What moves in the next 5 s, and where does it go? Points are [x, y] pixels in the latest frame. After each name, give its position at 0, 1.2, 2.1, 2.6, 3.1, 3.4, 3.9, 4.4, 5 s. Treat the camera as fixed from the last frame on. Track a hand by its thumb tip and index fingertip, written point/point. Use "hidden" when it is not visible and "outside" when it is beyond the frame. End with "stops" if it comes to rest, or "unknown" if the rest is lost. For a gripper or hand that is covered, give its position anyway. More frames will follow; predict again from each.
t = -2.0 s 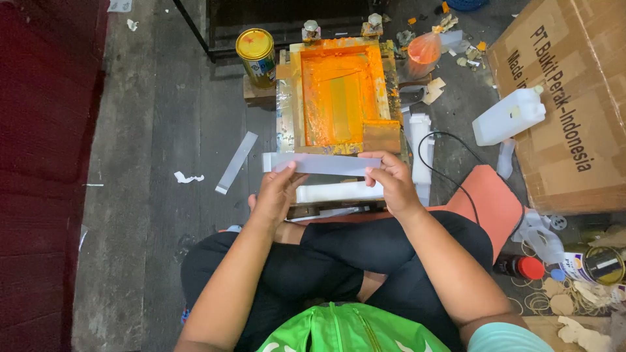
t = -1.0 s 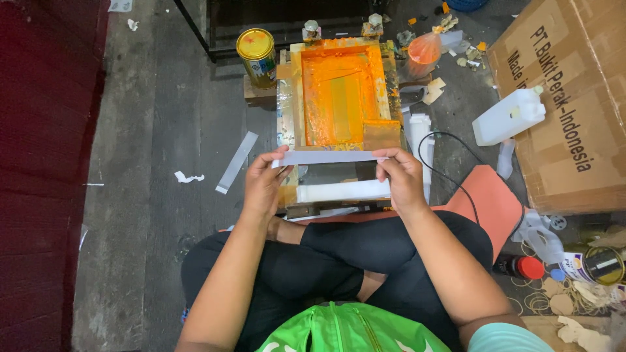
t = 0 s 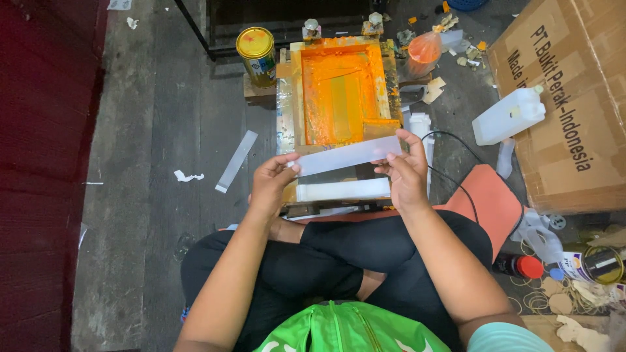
translucent white plastic strip: [346, 155] [380, 185] [334, 170] [321, 164] [319, 163] [311, 171] [295, 185] [303, 176] [320, 166]
left hand: [300, 167]/[296, 153] [334, 191]/[332, 181] [287, 174]/[289, 157] [276, 165]/[266, 149] [289, 160]/[291, 150] [320, 176]/[323, 159] [327, 183]/[329, 168] [316, 171]/[314, 162] [283, 157]/[282, 149]
right hand: [390, 155]/[397, 133] [337, 191]/[332, 179] [359, 172]/[354, 159] [365, 165]/[359, 152] [369, 166]/[359, 154] [360, 170]/[351, 159] [339, 187]/[330, 171] [350, 178]/[342, 165] [368, 166]/[360, 154]

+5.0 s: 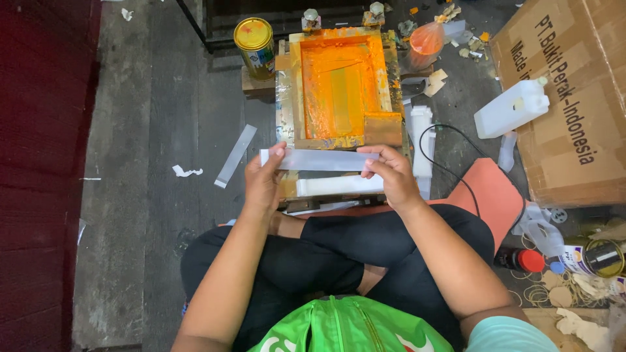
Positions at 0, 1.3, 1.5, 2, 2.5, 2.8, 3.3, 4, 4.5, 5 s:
translucent white plastic strip: [320, 160] [336, 156] [345, 155] [339, 157] [337, 176] [339, 173] [336, 178] [338, 134] [342, 131] [342, 151]
wooden screen printing frame with orange ink: [340, 90] [340, 90] [340, 90] [340, 90] [340, 90] [340, 90] [341, 80] [341, 58] [342, 60] [340, 82]
small wooden squeegee: [382, 129] [382, 129] [382, 129] [382, 129] [382, 129] [380, 116] [381, 110] [397, 68] [397, 70] [383, 113]
left hand: [282, 151]/[282, 143] [294, 159]/[290, 148] [306, 170]/[302, 156] [323, 198]/[327, 183] [325, 200]/[330, 182] [331, 195]/[338, 188] [324, 197]/[331, 187] [334, 161]/[329, 146] [353, 178]/[345, 156] [346, 176]/[339, 171]
right hand: [369, 160]/[361, 148] [361, 161]/[372, 134] [372, 152]/[384, 128] [353, 133]/[354, 103] [363, 138]/[354, 105] [368, 143]/[358, 107] [367, 135]/[361, 108] [371, 100]/[369, 84] [371, 102]/[368, 86] [368, 135]/[366, 105]

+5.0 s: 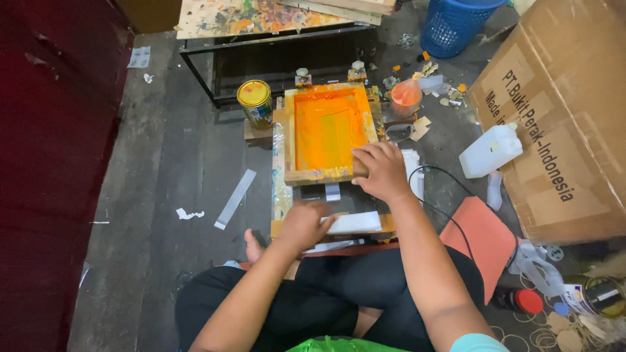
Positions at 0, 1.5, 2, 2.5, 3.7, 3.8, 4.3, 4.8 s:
small wooden squeegee: [366, 160] [341, 165] [338, 157] [336, 148] [336, 145] [335, 147] [338, 175] [336, 141]
left hand: [336, 218]/[331, 213] [310, 198]/[298, 178] [311, 198]/[298, 177] [310, 182]/[297, 164] [311, 183]/[297, 164] [311, 183]/[297, 164] [309, 204]/[299, 184] [309, 183]/[297, 165]
right hand: [356, 179]/[352, 153] [344, 174]/[329, 160] [344, 165]/[331, 153] [340, 156]/[328, 143] [340, 153]/[330, 140] [339, 156]/[329, 141] [341, 181]/[331, 171] [343, 149]/[332, 139]

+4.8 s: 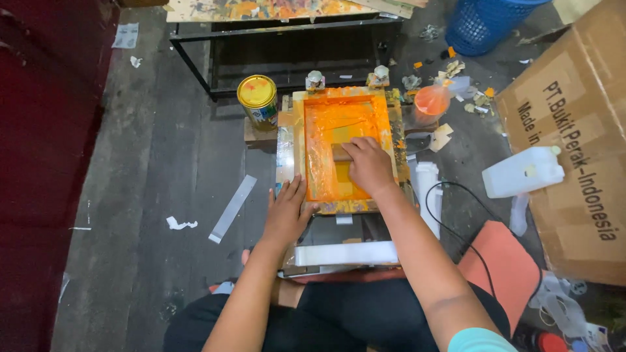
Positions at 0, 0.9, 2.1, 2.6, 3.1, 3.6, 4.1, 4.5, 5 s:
small wooden squeegee: [349, 153] [351, 187] [350, 196] [345, 158] [346, 191] [347, 170] [344, 160] [348, 199] [346, 158]
left hand: [318, 203]/[305, 180] [318, 229]/[305, 203] [316, 228]/[304, 203] [318, 207]/[306, 184] [318, 223]/[304, 196] [318, 217]/[305, 192] [317, 207]/[305, 183] [316, 229]/[304, 205] [318, 207]/[306, 185]
right hand: [356, 162]/[344, 149] [359, 193]/[350, 186] [357, 202]/[345, 193] [355, 168]/[343, 155] [355, 199]/[339, 183] [359, 176]/[343, 165] [354, 171]/[341, 155] [359, 204]/[344, 195] [359, 166]/[344, 152]

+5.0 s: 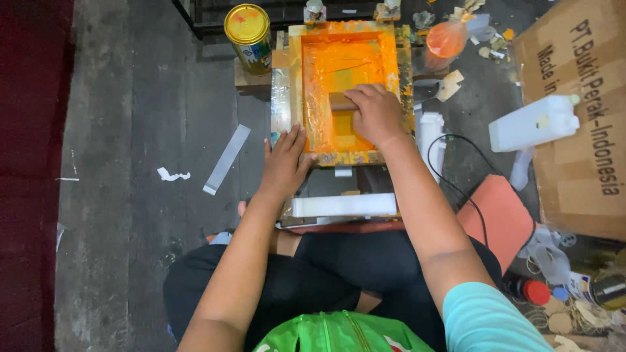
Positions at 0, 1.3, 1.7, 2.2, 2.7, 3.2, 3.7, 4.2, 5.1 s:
small wooden squeegee: [347, 102] [351, 97] [346, 116] [348, 144] [347, 95] [347, 151] [384, 149] [380, 150] [397, 127]
left hand: [316, 154]/[304, 130] [317, 155]/[304, 131] [315, 162]/[302, 135] [314, 178]/[301, 153] [315, 152]/[301, 126] [317, 178]/[303, 149] [314, 184]/[300, 151] [312, 176]/[295, 146] [301, 171]/[295, 159]
right hand: [361, 111]/[345, 95] [359, 108]/[344, 93] [351, 125]/[340, 108] [353, 142]/[340, 130] [357, 107]/[340, 92] [352, 153]/[341, 140] [394, 151]/[379, 135] [379, 163]/[374, 140] [370, 149]/[376, 130]

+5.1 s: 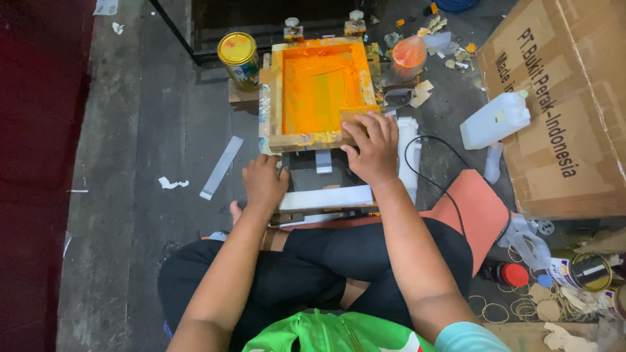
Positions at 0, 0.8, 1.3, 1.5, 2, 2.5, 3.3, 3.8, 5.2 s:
translucent white plastic strip: [324, 160] [319, 155] [311, 157] [294, 177] [296, 167] [310, 167] [334, 170] [307, 165] [267, 162]
small wooden squeegee: [359, 121] [364, 107] [361, 113] [358, 122] [359, 140] [354, 139] stops
left hand: [285, 171]/[280, 161] [319, 176]/[320, 162] [296, 184]/[299, 176] [266, 186]/[272, 182] [256, 173]/[261, 173] [266, 174]/[276, 168] [285, 172]/[291, 177] [258, 163]/[269, 169] [258, 167]/[272, 144]
right hand: [344, 147]/[345, 127] [342, 133]/[347, 115] [342, 138]/[346, 120] [344, 145]/[346, 126] [344, 160]/[343, 141] [291, 180]/[291, 144] [303, 171]/[297, 163] [312, 163]/[306, 154] [319, 160]/[310, 149]

